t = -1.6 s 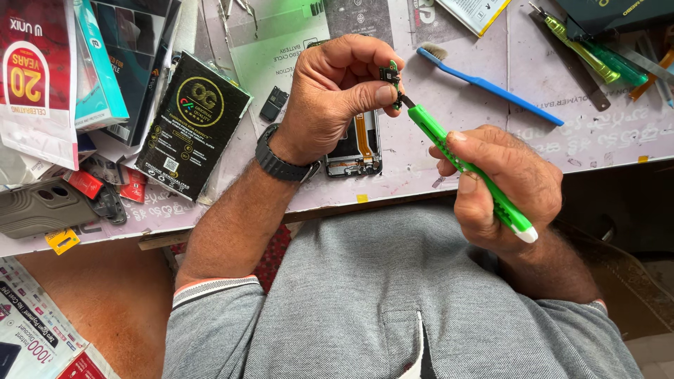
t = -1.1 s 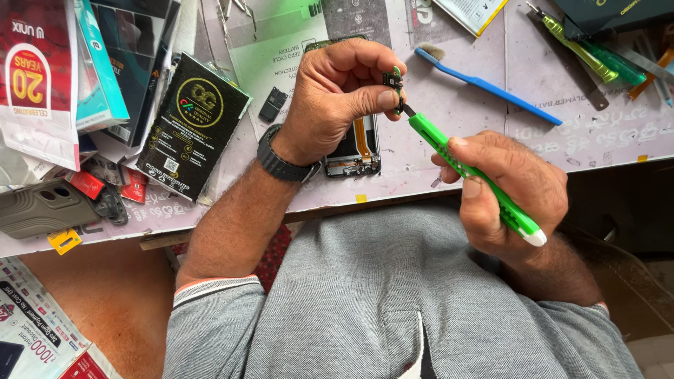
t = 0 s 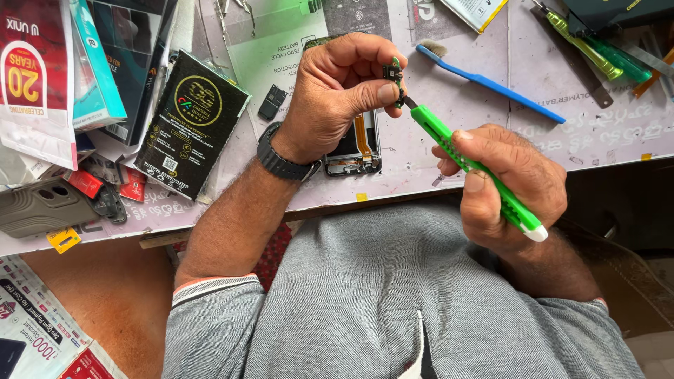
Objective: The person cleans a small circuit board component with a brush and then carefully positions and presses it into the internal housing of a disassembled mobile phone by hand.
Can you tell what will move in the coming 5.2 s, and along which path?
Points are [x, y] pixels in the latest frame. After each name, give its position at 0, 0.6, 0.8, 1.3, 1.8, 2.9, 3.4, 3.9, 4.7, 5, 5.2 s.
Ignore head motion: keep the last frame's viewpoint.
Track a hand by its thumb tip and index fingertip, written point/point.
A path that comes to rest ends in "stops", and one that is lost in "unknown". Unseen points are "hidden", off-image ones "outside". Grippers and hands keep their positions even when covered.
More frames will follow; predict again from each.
green utility knife: [478, 172] [533, 163] [532, 69] [593, 16] stops
small green circuit board: [397, 81] [391, 65] [393, 67] [395, 76] [395, 90] [394, 79] [402, 70] [403, 77] [417, 168] stops
blue toothbrush: [490, 85] [490, 85] [490, 85] [491, 89] [438, 133] [427, 117] [433, 116] [491, 93] [434, 17] [358, 42] [348, 30]
left hand: [390, 89]/[396, 62] [388, 73]/[390, 48] [392, 75]/[395, 52] [388, 72]/[402, 50] [393, 83]/[417, 51] [394, 79]/[408, 49] [397, 73]/[418, 44] [407, 69]/[423, 41] outside unknown
right hand: [479, 165]/[466, 132] [525, 157]/[543, 140] [519, 109]/[512, 95] [501, 85]/[510, 76] [480, 119]/[456, 108] [467, 107]/[445, 97] [463, 112]/[441, 95] [506, 90]/[519, 45] outside outside outside

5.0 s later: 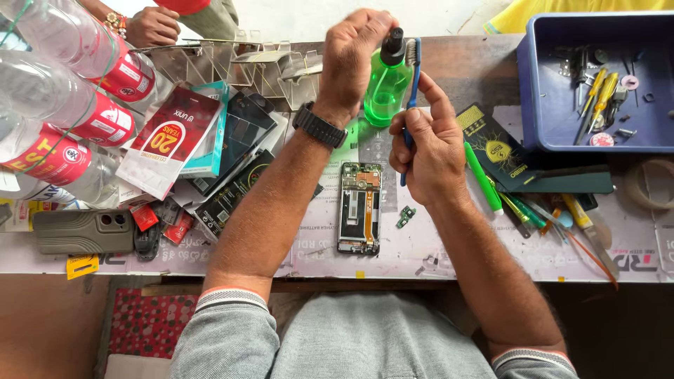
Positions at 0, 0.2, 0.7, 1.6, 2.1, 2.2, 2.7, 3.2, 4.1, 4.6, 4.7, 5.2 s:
small green circuit board: [405, 217] [405, 217] [405, 217] [407, 197] [408, 187] stops
blue toothbrush: [411, 108] [409, 105] [409, 103] [462, 196] [440, 209] [441, 204] [430, 201] [434, 201] [432, 200] [430, 200] stops
left hand: [384, 16]/[396, 26] [391, 25]/[402, 35] [392, 21]/[399, 29] [396, 194]/[401, 189] [411, 175]/[411, 177] [407, 174]/[410, 177] [406, 176]/[413, 177] [405, 182]/[412, 175] stops
right hand: [412, 107]/[417, 71] [411, 105]/[415, 71] [410, 105]/[415, 68] [462, 200]/[467, 183] [447, 217]/[443, 202] [446, 213]/[444, 198] [439, 209]/[430, 194] [441, 208]/[433, 195] [440, 205]/[431, 193] [438, 205]/[428, 193] [440, 208]/[430, 196] [435, 210]/[429, 200]

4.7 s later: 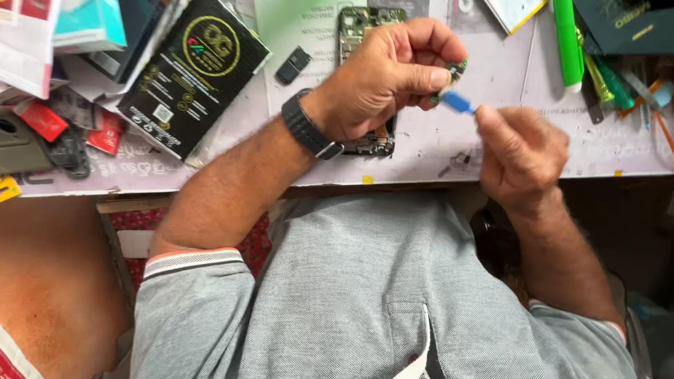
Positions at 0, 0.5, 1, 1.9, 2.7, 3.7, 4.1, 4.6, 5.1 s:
small green circuit board: [449, 81] [446, 83] [444, 95] [452, 98] [453, 84] [450, 83] [461, 87] [457, 92] [454, 83]
blue toothbrush: [477, 113] [473, 115] [591, 211] [483, 124] [485, 111] [473, 117] [487, 120] [489, 118] [477, 114]
left hand: [447, 77]/[459, 62] [442, 82]/[454, 64] [441, 87]/[466, 56] [451, 92]/[470, 71] [449, 82]/[467, 66] [447, 82]/[465, 66] [454, 90]/[479, 62] [450, 90]/[473, 68] [450, 85]/[472, 61]
right hand: [490, 121]/[484, 108] [480, 123]/[479, 112] [497, 189]/[508, 151] [489, 141]/[496, 128] [485, 122]/[486, 109] [483, 128]/[482, 113] [500, 127]/[501, 112] [488, 125]/[488, 114] [484, 139]/[488, 120]

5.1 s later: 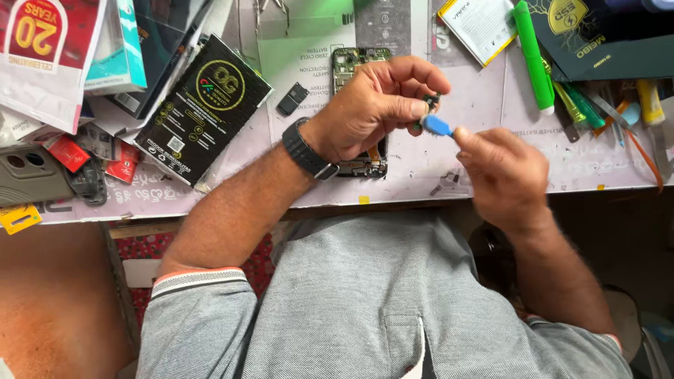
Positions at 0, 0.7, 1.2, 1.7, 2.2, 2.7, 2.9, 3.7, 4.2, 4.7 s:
left hand: [427, 111]/[445, 90] [428, 108]/[446, 90] [427, 106]/[444, 86] [429, 108]/[446, 89] [421, 106]/[441, 84] [430, 104]/[450, 84] [424, 99]/[442, 80] stops
right hand: [465, 156]/[465, 139] [465, 144]/[461, 134] [466, 139]/[463, 127] [466, 140]/[462, 130] [469, 142]/[465, 128] [473, 142]/[464, 129] [467, 136]/[463, 126] [460, 130]/[455, 121] [461, 137]/[456, 126] [467, 133]/[461, 123]

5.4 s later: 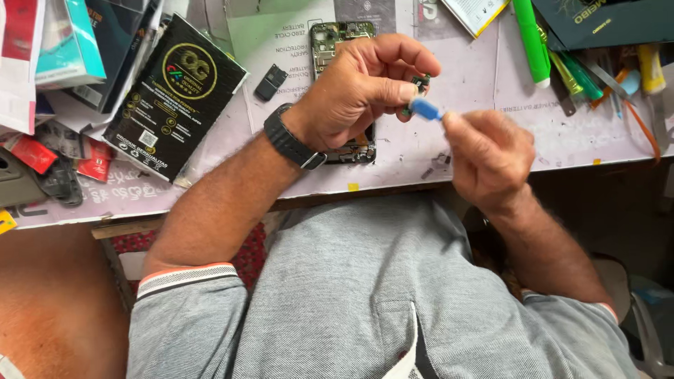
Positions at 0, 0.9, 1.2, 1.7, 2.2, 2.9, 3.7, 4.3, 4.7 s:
small green circuit board: [416, 91] [412, 92] [407, 65] [401, 33] [397, 36] [396, 46] [401, 65] stops
blue toothbrush: [443, 118] [469, 113] [467, 92] [457, 36] [466, 52] [492, 83] [438, 87] [433, 100] [438, 93]
left hand: [418, 94]/[435, 73] [409, 91]/[427, 68] [402, 59]/[418, 34] [397, 40]/[414, 9] [386, 33]/[400, 9] [393, 47]/[407, 19] [400, 62]/[415, 42] [403, 62]/[416, 40] [400, 61]/[417, 32]
right hand: [452, 130]/[446, 120] [465, 118]/[478, 96] [467, 98]/[481, 97] outside [457, 103]/[455, 84] [477, 95]/[483, 76] [454, 92]/[442, 75] [440, 102]/[433, 87] [444, 95]/[439, 79]

